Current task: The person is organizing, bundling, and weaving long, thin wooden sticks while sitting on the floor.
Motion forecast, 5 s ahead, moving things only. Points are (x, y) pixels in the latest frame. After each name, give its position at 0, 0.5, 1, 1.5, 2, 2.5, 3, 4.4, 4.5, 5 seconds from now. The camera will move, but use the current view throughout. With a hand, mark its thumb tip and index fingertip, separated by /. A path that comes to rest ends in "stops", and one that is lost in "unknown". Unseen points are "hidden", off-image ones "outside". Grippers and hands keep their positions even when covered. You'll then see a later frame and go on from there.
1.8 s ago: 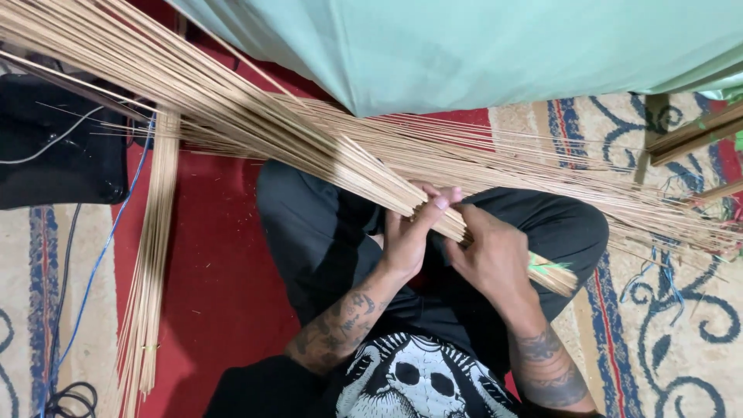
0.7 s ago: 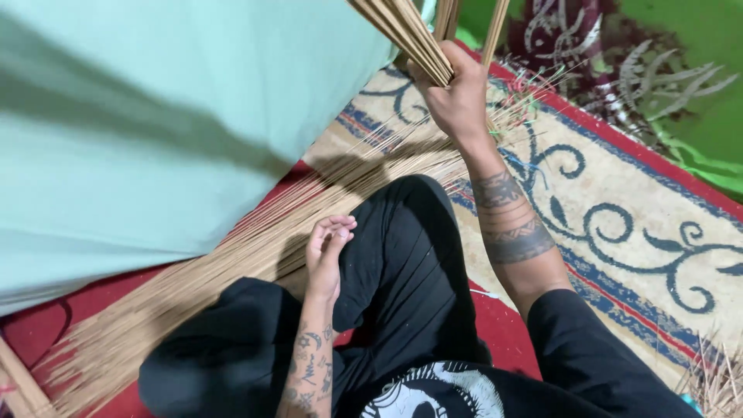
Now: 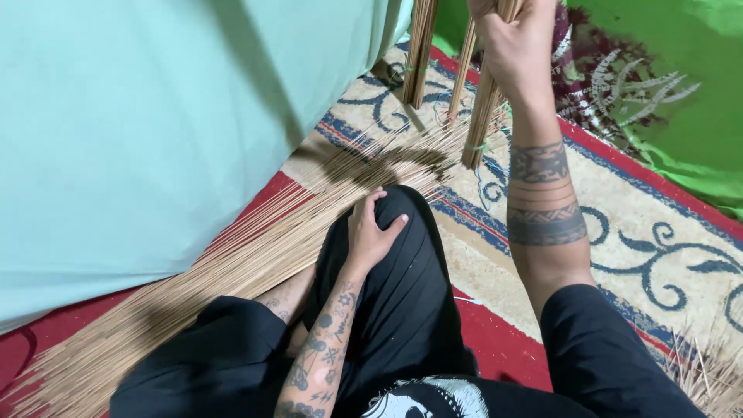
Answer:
thick stick bundle with green tie: (492, 70) (507, 60) (543, 92) (570, 66) (516, 55) (493, 92) stops
left hand: (404, 219)/(386, 195) (449, 209)/(440, 211) (462, 205)/(451, 179) (459, 202)/(458, 189) (454, 203)/(453, 190) (346, 221)/(313, 199) (306, 251)/(275, 235) (310, 260)/(282, 220) (304, 247)/(285, 227) (304, 250)/(283, 233)
right hand: outside/(477, 7) (464, 86)/(466, 80) (497, 150)/(512, 126) (538, 76)/(552, 55) (485, 117)/(513, 90) (432, 180)/(442, 174) (450, 131)/(461, 134) (379, 195)/(382, 185) (380, 197)/(384, 187) (445, 124)/(465, 132)

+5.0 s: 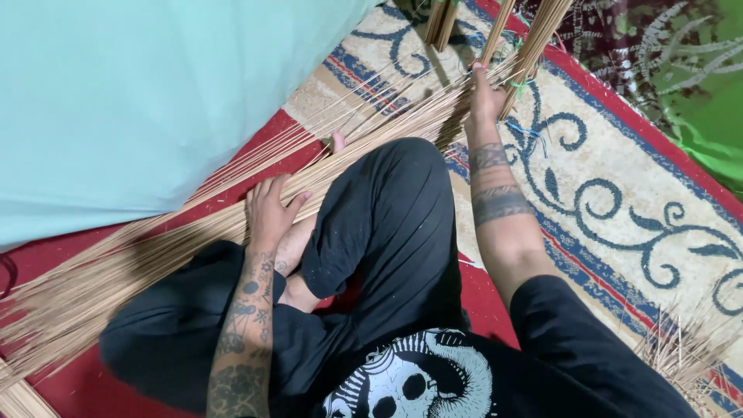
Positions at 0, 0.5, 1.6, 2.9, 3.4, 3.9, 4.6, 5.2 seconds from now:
thick stick bundle with green tie: (542, 33) (542, 33) (542, 33) (542, 33) (531, 40) (504, 23) (470, 3) (470, 3)
pile of loose thin sticks: (273, 200) (277, 200) (282, 196) (282, 196) (282, 196) (282, 196) (281, 189) (286, 187)
right hand: (474, 68)/(492, 81) (497, 35)/(488, 41) (515, 58)/(540, 36) unknown

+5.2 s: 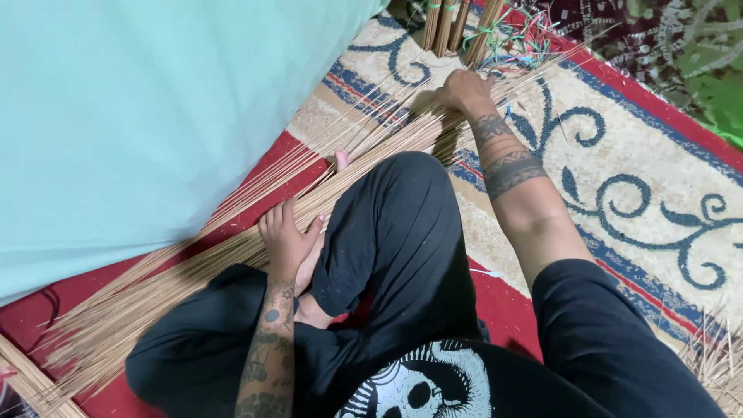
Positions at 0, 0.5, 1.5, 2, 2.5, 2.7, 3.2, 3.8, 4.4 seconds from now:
pile of loose thin sticks: (302, 209) (259, 217) stops
single long thin stick: hidden hidden (288, 194) (284, 197) (290, 202) (278, 190) (271, 189) (252, 197) (243, 206)
left hand: (320, 218)/(294, 198) (301, 204)/(296, 195) (270, 217)/(275, 209) (270, 216)/(271, 210) (270, 214)/(276, 206) (244, 216)/(234, 205) (194, 230)/(186, 224) (170, 243)/(173, 229) (141, 264)/(137, 254)
right hand: (428, 92)/(450, 99) (411, 106)/(409, 87) (306, 175)/(304, 180) (300, 177)/(299, 183) (318, 171)/(314, 177) (351, 134)/(338, 139) (365, 126)/(351, 137) (333, 144)/(326, 152) (329, 148)/(321, 152)

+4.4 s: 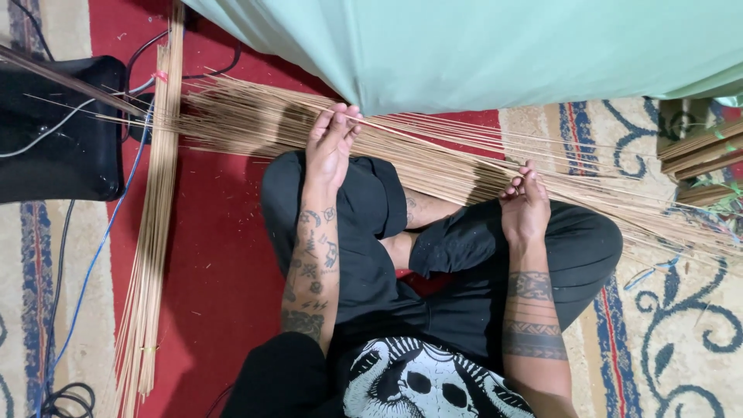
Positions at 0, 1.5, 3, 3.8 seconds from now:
single long thin stick: (441, 147) (439, 146) (437, 148) (471, 165)
left hand: (340, 115)/(343, 105) (358, 122)/(358, 117) (353, 122)/(353, 116) (333, 124)/(342, 121)
right hand: (538, 170)/(526, 167) (539, 169)/(523, 166) (529, 165)/(522, 163) (521, 179)/(581, 183)

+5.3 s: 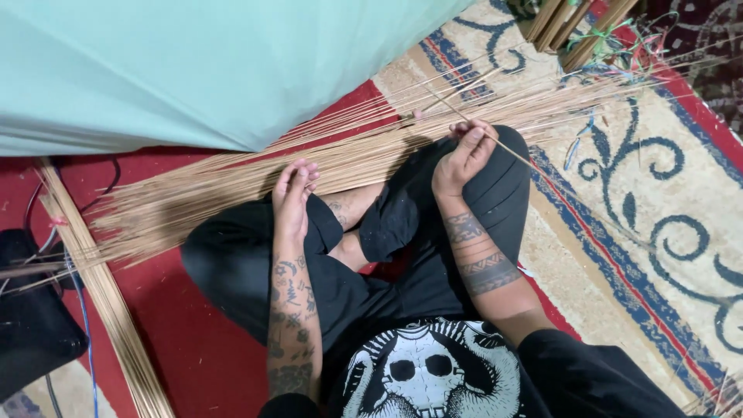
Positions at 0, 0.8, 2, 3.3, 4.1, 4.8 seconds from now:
single long thin stick: (505, 147) (388, 144) (408, 163) (361, 246) (376, 243) (385, 259)
left hand: (305, 170)/(303, 160) (317, 175)/(313, 172) (371, 203)/(375, 193) (398, 236)/(404, 234) (348, 256)/(352, 257) (329, 243)/(330, 224)
right hand: (480, 127)/(473, 119) (404, 132)/(399, 128) (383, 180)/(369, 170) (395, 194)/(393, 188) (441, 232)/(437, 227) (417, 185)/(410, 172)

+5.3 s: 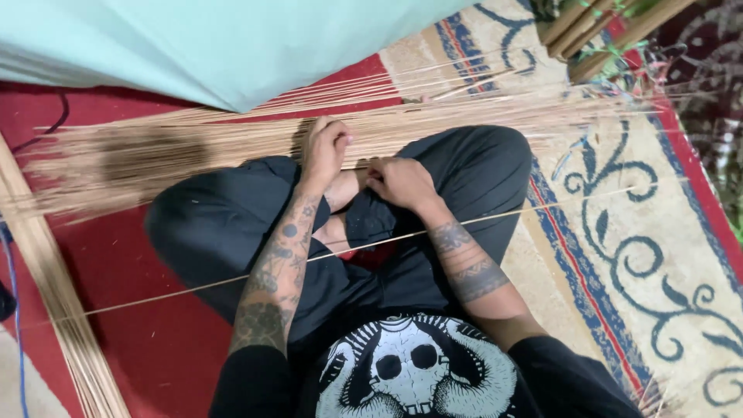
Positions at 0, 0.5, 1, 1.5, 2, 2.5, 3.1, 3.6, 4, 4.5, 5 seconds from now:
single long thin stick: hidden hidden (374, 152) (357, 156) (352, 157) (358, 135) (398, 128) (304, 116) (228, 116) (258, 158) (263, 160)
left hand: (351, 143)/(349, 141) (355, 150)/(359, 146) (358, 155)/(361, 152) (343, 160)/(347, 156) (334, 160)/(346, 154) (296, 139)/(301, 135) (291, 141)/(267, 132) (290, 134)/(294, 126) (331, 137)/(331, 131) (313, 144)/(316, 137) (306, 146)/(312, 138)
right hand: (371, 185)/(374, 178) (383, 142)/(380, 141) (390, 136)/(387, 143) (375, 144)/(366, 149) (372, 145)/(364, 150) (408, 125)/(408, 126) (421, 121)/(422, 113) (400, 128)/(400, 118) (370, 148)/(364, 142) (391, 133)/(388, 127) (419, 116)/(408, 119)

